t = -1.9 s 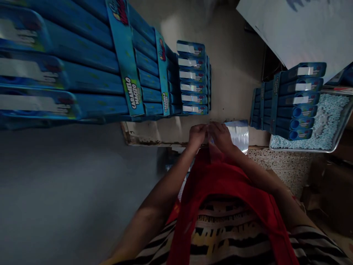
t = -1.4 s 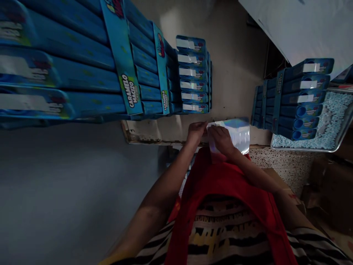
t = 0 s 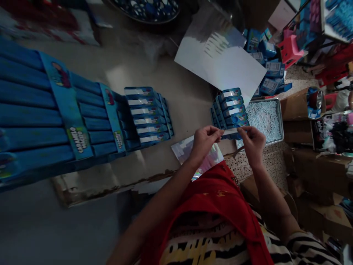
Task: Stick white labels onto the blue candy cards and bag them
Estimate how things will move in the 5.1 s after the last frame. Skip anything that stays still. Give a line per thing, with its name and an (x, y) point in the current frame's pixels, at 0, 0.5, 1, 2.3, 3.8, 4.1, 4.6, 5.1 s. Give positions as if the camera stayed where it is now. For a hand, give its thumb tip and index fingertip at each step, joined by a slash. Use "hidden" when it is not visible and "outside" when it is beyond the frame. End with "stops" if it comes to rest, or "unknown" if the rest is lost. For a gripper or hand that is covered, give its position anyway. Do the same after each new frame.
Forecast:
white label strip: (230, 132) (232, 121) (236, 120) (232, 113) stops
white label strip: hidden hidden hidden (235, 129) (236, 118) stops
left hand: (225, 130)/(220, 133) (229, 120)/(225, 123) (222, 120)/(214, 123) (232, 129)/(227, 134) (176, 147)/(176, 149) stops
right hand: (238, 128)/(239, 131) (240, 117)/(240, 119) (244, 113)/(248, 115) (242, 124)/(248, 119) (190, 154)/(182, 149) (190, 156)/(190, 151) (188, 158)/(186, 152) (184, 148)/(182, 141)

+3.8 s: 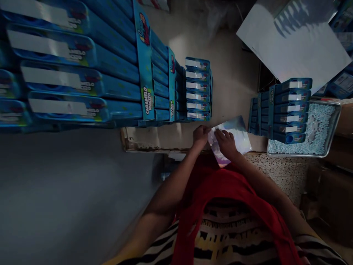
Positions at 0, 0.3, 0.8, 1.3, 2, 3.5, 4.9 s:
left hand: (210, 129)/(209, 131) (210, 129)/(210, 131) (210, 130)/(210, 132) (208, 130)/(209, 130) (210, 128)/(211, 128) (215, 131)/(216, 132) (284, 140)/(275, 143)
right hand: (220, 141)/(214, 133) (222, 143)/(222, 138) (219, 143)/(218, 137) (220, 133)/(219, 126) (224, 135)/(223, 126) (224, 135)/(224, 135) (298, 141)/(296, 143)

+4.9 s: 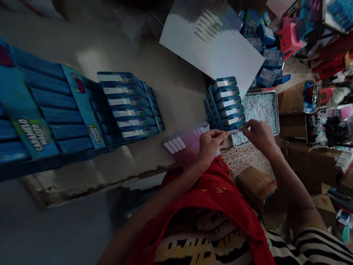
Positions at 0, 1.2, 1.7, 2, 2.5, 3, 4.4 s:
bundle of blue candy packs: (228, 105) (231, 107) (203, 106) (115, 92) (102, 92) stops
left hand: (230, 131)/(226, 136) (232, 106)/(227, 100) (201, 103)/(198, 96) (118, 92)/(114, 82) (166, 118)/(165, 113) (196, 124)/(193, 124) (181, 134)/(183, 137)
right hand: (245, 128)/(245, 130) (237, 108)/(248, 120) (207, 105)/(225, 119) (129, 95)/(160, 114) (180, 65)/(165, 96) (207, 82)/(190, 106) (203, 127)/(210, 112)

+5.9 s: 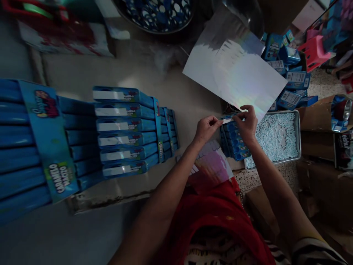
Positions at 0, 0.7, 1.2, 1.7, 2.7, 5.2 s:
shiny label sheet: (208, 167) (208, 167) (206, 172) (205, 173) (204, 173) (198, 170)
left hand: (223, 121)/(218, 126) (212, 132)/(210, 131) (192, 165)/(193, 164) (193, 163)/(195, 160) (190, 162)/(191, 161) (221, 131)/(219, 134)
right hand: (236, 116)/(241, 109) (238, 114)/(243, 109) (207, 161)/(201, 156) (200, 161)/(193, 156) (202, 173)/(194, 164) (238, 119)/(246, 121)

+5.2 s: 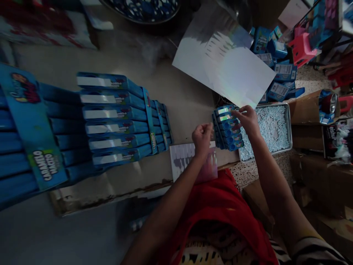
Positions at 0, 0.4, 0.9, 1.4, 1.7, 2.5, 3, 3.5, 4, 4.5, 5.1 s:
white label strip: hidden (225, 133) (224, 126) (227, 126) stops
white label strip: hidden hidden hidden hidden hidden hidden (213, 160) (216, 164) (229, 141) (228, 133) (229, 132)
left hand: (214, 123)/(213, 126) (229, 133)/(224, 136) (222, 126)/(218, 130) (223, 127)/(219, 130) (197, 147)/(197, 141) (192, 148)/(195, 142) (194, 142)/(196, 142) (211, 162)/(209, 163) (225, 140)/(223, 144) (223, 132)/(221, 136) (206, 138)/(201, 134)
right hand: (230, 110)/(238, 112) (229, 113)/(236, 118) (232, 123)/(237, 117) (232, 122)/(241, 119) (226, 138)/(227, 137) (201, 159)/(196, 151) (211, 161)/(212, 162) (220, 164)/(223, 167) (238, 136)/(238, 140) (236, 128)/(235, 131) (236, 128)/(244, 124)

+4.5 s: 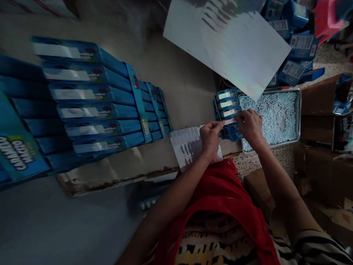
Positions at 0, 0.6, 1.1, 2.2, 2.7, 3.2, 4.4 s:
white label strip: hidden hidden hidden (217, 151) (231, 131) (232, 130) (234, 129)
left hand: (224, 121)/(222, 125) (206, 126)/(201, 122) (193, 133)/(195, 133) (217, 153)/(214, 151) (227, 130)/(223, 132) (229, 130)/(224, 132) (198, 134)/(197, 133)
right hand: (239, 117)/(238, 120) (239, 116)/(249, 112) (202, 133)/(199, 129) (222, 152)/(225, 153) (238, 129)/(239, 131) (238, 128)/(240, 130) (205, 134)/(201, 128)

